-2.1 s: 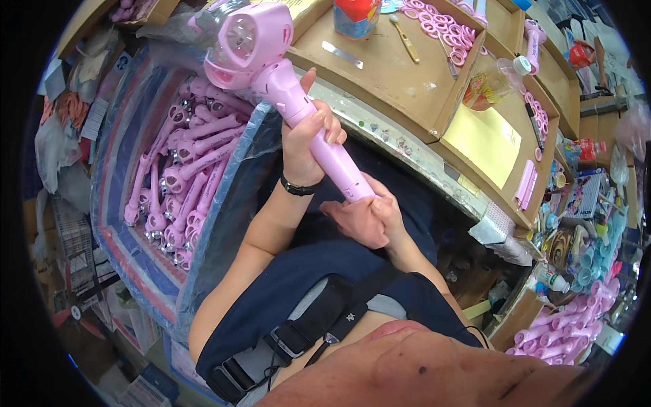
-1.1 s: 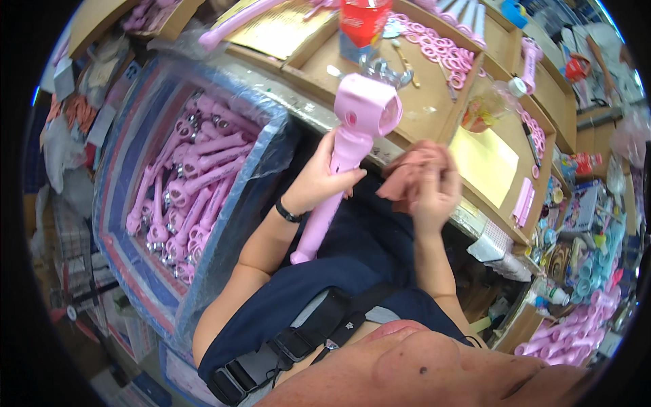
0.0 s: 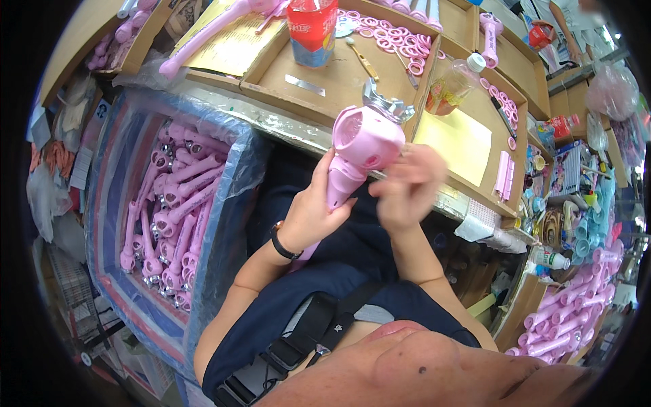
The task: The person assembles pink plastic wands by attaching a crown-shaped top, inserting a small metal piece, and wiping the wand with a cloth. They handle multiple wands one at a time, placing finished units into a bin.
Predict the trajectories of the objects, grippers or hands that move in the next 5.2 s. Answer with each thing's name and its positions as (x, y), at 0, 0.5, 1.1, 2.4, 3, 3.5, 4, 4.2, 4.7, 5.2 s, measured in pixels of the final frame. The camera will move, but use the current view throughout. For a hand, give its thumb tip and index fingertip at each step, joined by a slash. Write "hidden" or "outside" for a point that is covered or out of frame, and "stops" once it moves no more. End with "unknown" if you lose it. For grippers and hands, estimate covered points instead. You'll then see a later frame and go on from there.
pink wand with silver crown: (343, 181) (347, 200) (333, 181) (332, 187) (320, 195) (279, 164) (301, 158) (303, 163) (312, 167) (301, 163)
salmon wiping cloth: (412, 175) (401, 193) (390, 185) (389, 162) (386, 166) (371, 90) stops
left hand: (349, 203)/(328, 150) (350, 220)/(333, 163) (347, 194)/(314, 133) (344, 194)/(343, 161) (299, 179)/(335, 208) (235, 160)/(300, 165) (264, 157)/(315, 120) (271, 159)/(319, 136) (284, 166)/(325, 149) (270, 151)/(318, 151)
right hand: (383, 165)/(402, 147) (416, 142)/(403, 113) (415, 140)/(399, 120) (344, 178)/(356, 145) (403, 136)/(394, 131) (320, 192)/(332, 150) (305, 238)/(312, 206) (335, 184)/(346, 163) (346, 132)/(351, 120) (382, 117)/(389, 112)

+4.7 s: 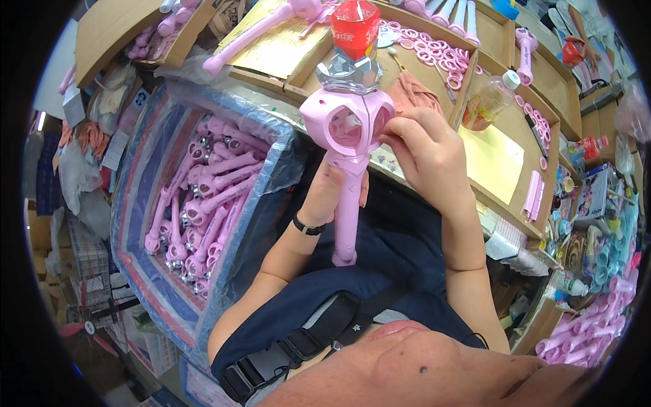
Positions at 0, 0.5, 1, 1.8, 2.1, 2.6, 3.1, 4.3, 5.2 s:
pink wand with silver crown: (350, 171) (340, 166) (347, 161) (345, 166) (349, 171) (339, 169) (333, 168) (349, 161) (344, 160)
salmon wiping cloth: (413, 95) (413, 95) (380, 123) (413, 126) (411, 120) stops
left hand: (325, 168)/(364, 155) (311, 153)/(356, 157) (334, 145)/(353, 147) (322, 154)/(360, 159) (333, 157)/(358, 154) (317, 161)/(352, 154) (344, 179)/(344, 150) (317, 117)/(312, 95) (315, 122)/(288, 102)
right hand: (385, 140)/(391, 129) (420, 129)/(426, 124) (383, 124)/(383, 117) (421, 108)/(427, 96) (386, 138)/(396, 128) (393, 182)/(403, 176) (370, 210)/(378, 209) (367, 252)/(359, 232) (362, 231)/(371, 200)

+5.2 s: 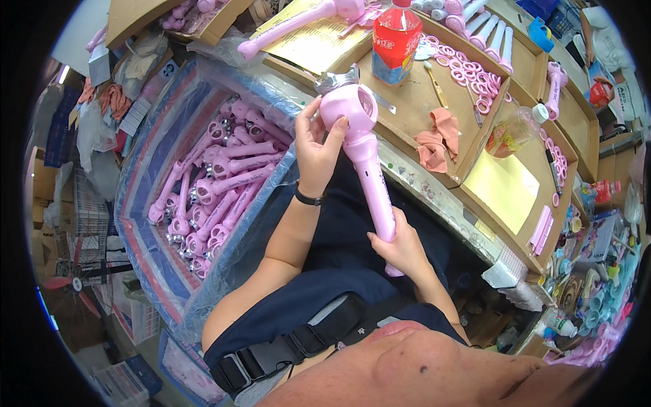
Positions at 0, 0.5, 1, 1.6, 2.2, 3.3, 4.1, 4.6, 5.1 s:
pink wand with silver crown: (366, 165) (363, 173) (333, 168) (335, 171) (349, 172) (341, 170) (345, 171) (354, 181) (354, 180)
thin metal tool: (476, 110) (476, 110) (476, 110) (453, 125) (389, 170) (388, 184) (395, 170) (402, 185) (402, 190)
left hand: (344, 123)/(320, 99) (329, 130)/(310, 103) (282, 131)/(340, 116) (292, 133)/(341, 124) (302, 140)/(352, 125) (294, 132)/(349, 122) (318, 134)/(351, 128) (380, 188)/(349, 118) (377, 182)/(353, 124)
right hand: (371, 238)/(385, 209) (365, 248)/(369, 222) (422, 155)/(425, 151) (455, 135)/(455, 120) (419, 190)/(413, 171) (413, 212)/(406, 193) (409, 185)/(416, 174) (413, 192)/(413, 193) (414, 195)/(413, 198)

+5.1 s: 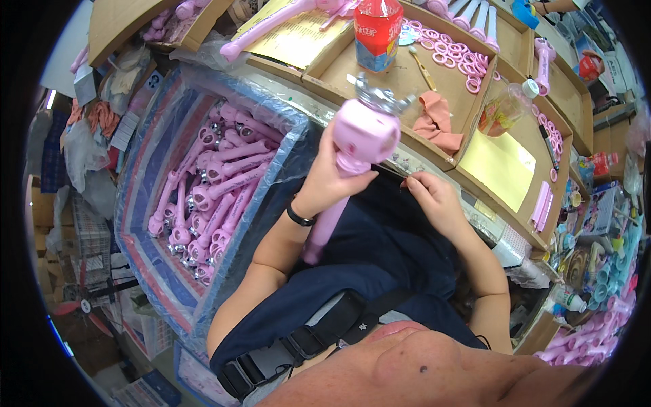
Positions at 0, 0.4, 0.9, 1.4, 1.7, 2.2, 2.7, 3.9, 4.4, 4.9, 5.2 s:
pink wand with silver crown: (348, 171) (344, 168) (347, 169) (348, 171) (350, 175) (322, 141) (358, 144) (345, 152) (347, 157) (345, 167) (343, 167)
thin metal tool: (397, 177) (387, 182) (390, 181) (390, 180) (391, 183) (392, 197) (398, 210) (408, 167) (409, 168) (406, 179) (404, 178)
left hand: (371, 171)/(342, 115) (369, 169)/(347, 119) (373, 174)/(347, 116) (373, 171)/(338, 114) (373, 173)/(334, 121) (305, 123)/(323, 95) (370, 152)/(366, 123) (308, 122)/(357, 114) (330, 148)/(352, 124) (349, 177)/(342, 126) (341, 173)/(347, 136)
right hand: (409, 181)/(409, 184) (404, 195)/(409, 185) (404, 194)/(409, 182) (399, 193)/(405, 184) (404, 190)/(400, 191) (350, 225)/(375, 204) (353, 226)/(376, 213) (413, 178)/(421, 166) (416, 182)/(421, 168) (417, 185)/(406, 194) (411, 186)/(411, 183)

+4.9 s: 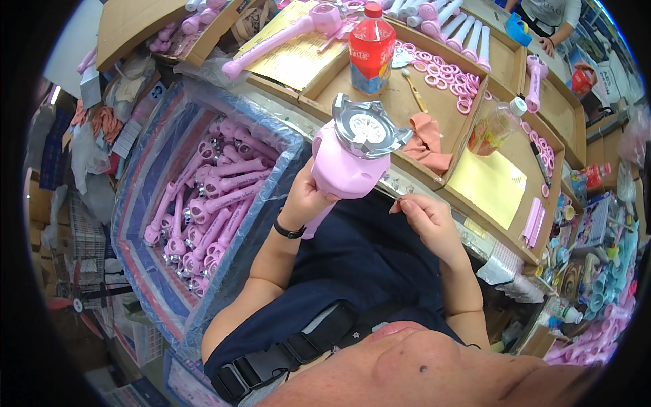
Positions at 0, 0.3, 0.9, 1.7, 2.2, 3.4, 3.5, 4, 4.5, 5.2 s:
pink wand with silver crown: (336, 185) (334, 186) (345, 161) (348, 170) (347, 173) (308, 184) stops
thin metal tool: (395, 197) (393, 196) (378, 228) (372, 247) (372, 248) (411, 149) stops
left hand: (338, 195)/(335, 147) (331, 191)/(339, 156) (338, 155)/(354, 135) (321, 158)/(358, 130) (313, 151)/(347, 134) (283, 157)/(309, 158) (282, 155)/(307, 160) (282, 155)/(305, 160) stops
right hand: (404, 203)/(395, 212) (399, 204)/(400, 201) (345, 247)/(367, 236) (349, 255)/(368, 244) (353, 253)/(367, 244) (508, 180)/(514, 172) (507, 181)/(516, 172) (509, 176)/(519, 169) (516, 171)/(517, 165) (516, 177)/(518, 167)

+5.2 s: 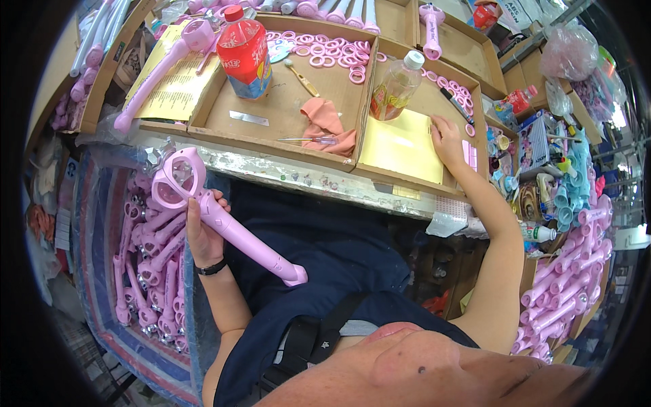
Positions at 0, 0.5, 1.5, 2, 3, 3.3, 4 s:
pink wand with silver crown: (220, 218) (220, 219) (210, 212) (240, 204) (243, 205) (206, 204) (231, 119)
clear printed sticker: hidden hidden (491, 108) (317, 187) (305, 179) (271, 196) (274, 187)
left hand: (188, 199)/(208, 190) (188, 199)/(208, 191) (156, 239)/(169, 186) (200, 228)/(217, 186) (202, 231)/(222, 187) (162, 232)/(186, 170) (237, 151)/(248, 121)
right hand: (435, 127)/(434, 117) (433, 127)/(433, 117) (502, 123)/(497, 115) (330, 175)/(336, 170) (309, 177)/(325, 168) (344, 178)/(363, 142) (283, 239)/(281, 214)

